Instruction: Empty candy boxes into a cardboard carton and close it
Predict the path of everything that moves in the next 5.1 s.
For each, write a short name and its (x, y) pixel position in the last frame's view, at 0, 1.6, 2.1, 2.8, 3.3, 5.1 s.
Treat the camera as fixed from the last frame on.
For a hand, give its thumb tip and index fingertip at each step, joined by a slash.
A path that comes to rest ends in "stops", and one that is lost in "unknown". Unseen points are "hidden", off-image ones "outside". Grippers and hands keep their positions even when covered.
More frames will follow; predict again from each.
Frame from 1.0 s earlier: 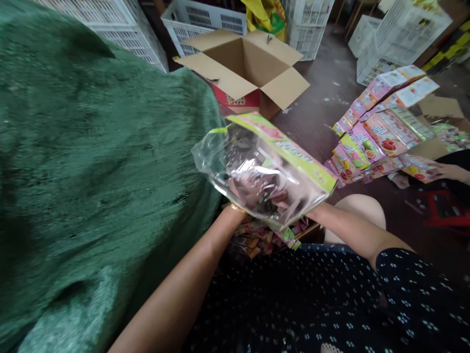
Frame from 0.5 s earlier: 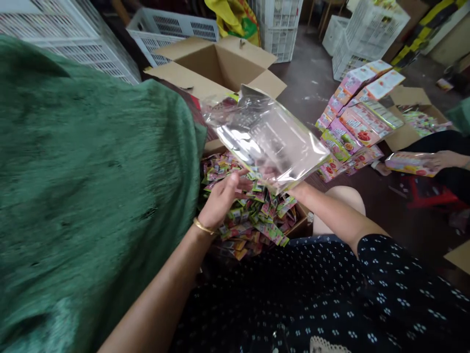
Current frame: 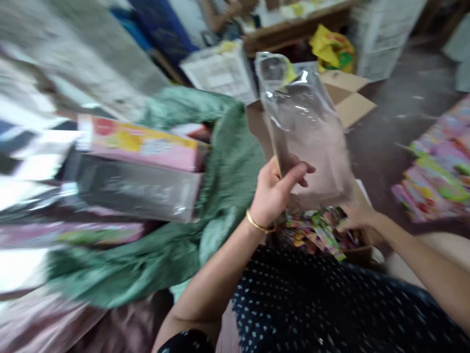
pile of small candy packets: (317, 231) (317, 231) (320, 196) (327, 185) (322, 186) (319, 201)
left hand: (306, 163)/(299, 172) (303, 222)/(307, 204) (295, 199)/(296, 186) (302, 176)/(297, 167) (302, 166)/(302, 163) (292, 220)/(279, 216)
right hand: (334, 228)/(333, 199) (346, 203)/(351, 184) (302, 199)/(304, 180) (301, 190)/(305, 178) (312, 173)/(317, 166) (335, 234)/(332, 227)

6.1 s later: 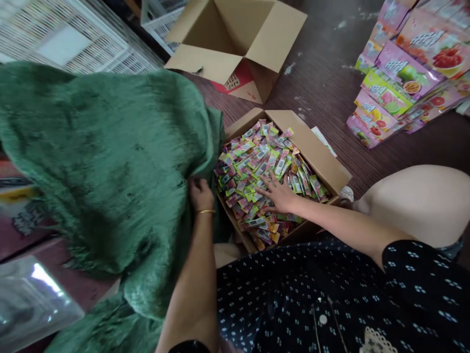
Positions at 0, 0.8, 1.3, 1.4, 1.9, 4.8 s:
left hand: (207, 178)/(205, 173) (252, 197)/(241, 183) (272, 222)/(272, 202) (273, 228)/(273, 206) (263, 167)/(256, 154) (286, 203)/(281, 183)
right hand: (264, 210)/(255, 188) (278, 208)/(264, 184) (285, 206)/(279, 177) (287, 208)/(281, 181) (273, 155)/(280, 140) (337, 65)/(328, 57)

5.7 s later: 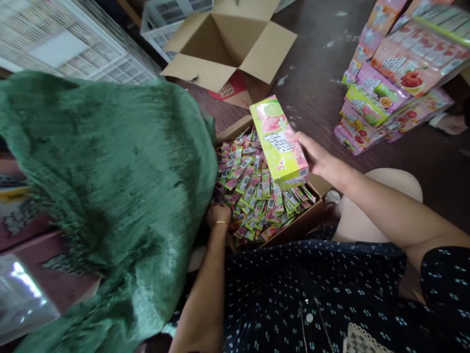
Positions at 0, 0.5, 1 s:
green and pink guava candy box: (279, 140) (265, 163) (258, 177)
left hand: (224, 204)/(224, 207) (251, 178)/(236, 163) (247, 186)/(233, 155)
right hand: (283, 137)/(278, 138) (273, 170)/(268, 150) (264, 182)/(264, 151)

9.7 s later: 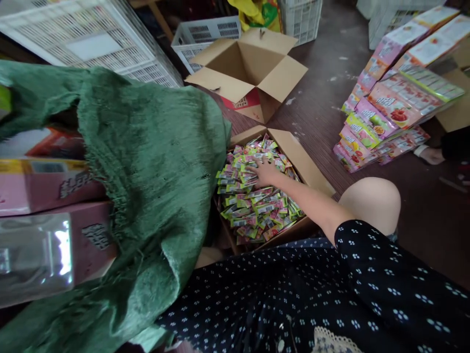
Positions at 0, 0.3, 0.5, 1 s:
right hand: (255, 188)/(247, 167) (262, 175)/(258, 155) (254, 170)/(254, 150) (259, 177)/(254, 156)

